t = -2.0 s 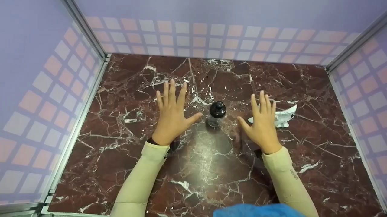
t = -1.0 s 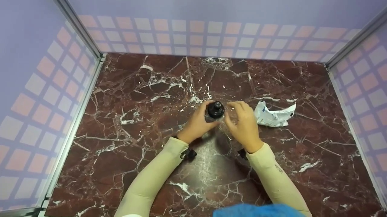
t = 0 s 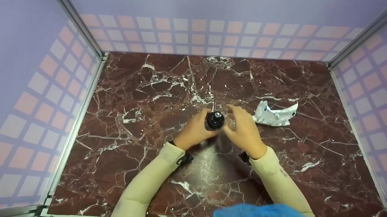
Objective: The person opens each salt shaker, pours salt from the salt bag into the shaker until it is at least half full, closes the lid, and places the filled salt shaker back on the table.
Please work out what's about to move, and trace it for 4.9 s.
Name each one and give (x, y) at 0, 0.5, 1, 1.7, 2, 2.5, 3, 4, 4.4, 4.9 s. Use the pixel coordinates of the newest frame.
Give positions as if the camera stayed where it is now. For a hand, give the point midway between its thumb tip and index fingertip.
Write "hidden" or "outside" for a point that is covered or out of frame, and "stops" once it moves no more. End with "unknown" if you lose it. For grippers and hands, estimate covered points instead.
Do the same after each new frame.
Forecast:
left hand: (214, 120) (215, 123) (214, 128) stops
right hand: (224, 111) (216, 118) stops

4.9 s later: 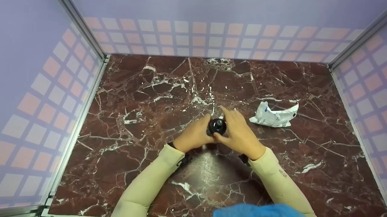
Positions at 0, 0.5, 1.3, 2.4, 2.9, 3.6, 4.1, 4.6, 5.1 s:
black salt shaker lid: (218, 126) (217, 126) (218, 126) (218, 126) (218, 126) (218, 126) (218, 126) (220, 124) (227, 122)
right hand: (216, 118) (215, 117) (217, 117) (216, 116) (214, 118) (215, 119) (215, 119) (216, 121) (224, 119)

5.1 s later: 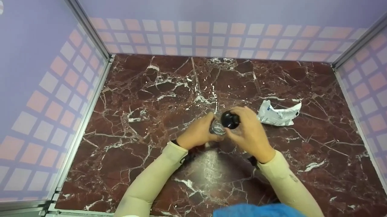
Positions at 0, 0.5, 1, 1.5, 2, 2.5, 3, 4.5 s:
black salt shaker lid: (230, 119) (288, 129) (293, 136) (289, 141) (288, 140) (288, 140) (288, 140) hidden
right hand: (226, 117) (284, 126) (288, 131) (285, 134) (289, 127) (242, 122) (237, 121) unknown

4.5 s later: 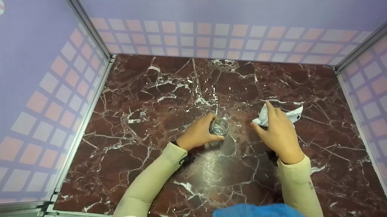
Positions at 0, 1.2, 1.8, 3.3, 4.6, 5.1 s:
clear glass salt shaker jar: hidden (215, 121) (216, 123) (219, 131) stops
white printed salt bag: (281, 116) (276, 116) (275, 118) (254, 132) (236, 145) (233, 146)

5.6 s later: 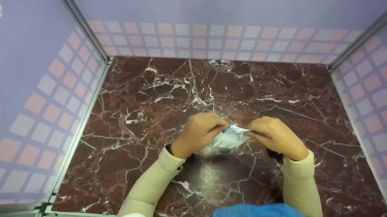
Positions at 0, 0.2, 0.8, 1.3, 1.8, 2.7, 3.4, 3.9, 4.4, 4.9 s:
white printed salt bag: (228, 139) (231, 134) (237, 134) (238, 131) (244, 120) (245, 107) (242, 116) (248, 111) (249, 108) (246, 108)
left hand: (225, 124) (223, 121) (231, 120) (235, 119) (239, 108) (228, 103) (244, 103) (236, 99) (226, 102) (221, 108)
right hand: (244, 133) (246, 127) (248, 123) (250, 118) (241, 127) (263, 106) (249, 117) (254, 120) (266, 109) (265, 107)

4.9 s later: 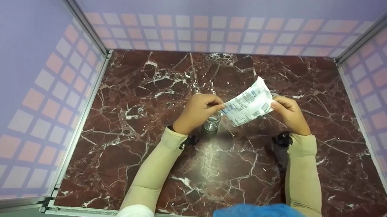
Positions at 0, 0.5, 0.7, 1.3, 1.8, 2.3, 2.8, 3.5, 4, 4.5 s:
left hand: (223, 104) (220, 107) (219, 108) stops
right hand: (268, 103) (268, 102) (267, 102) (268, 101) (269, 98) stops

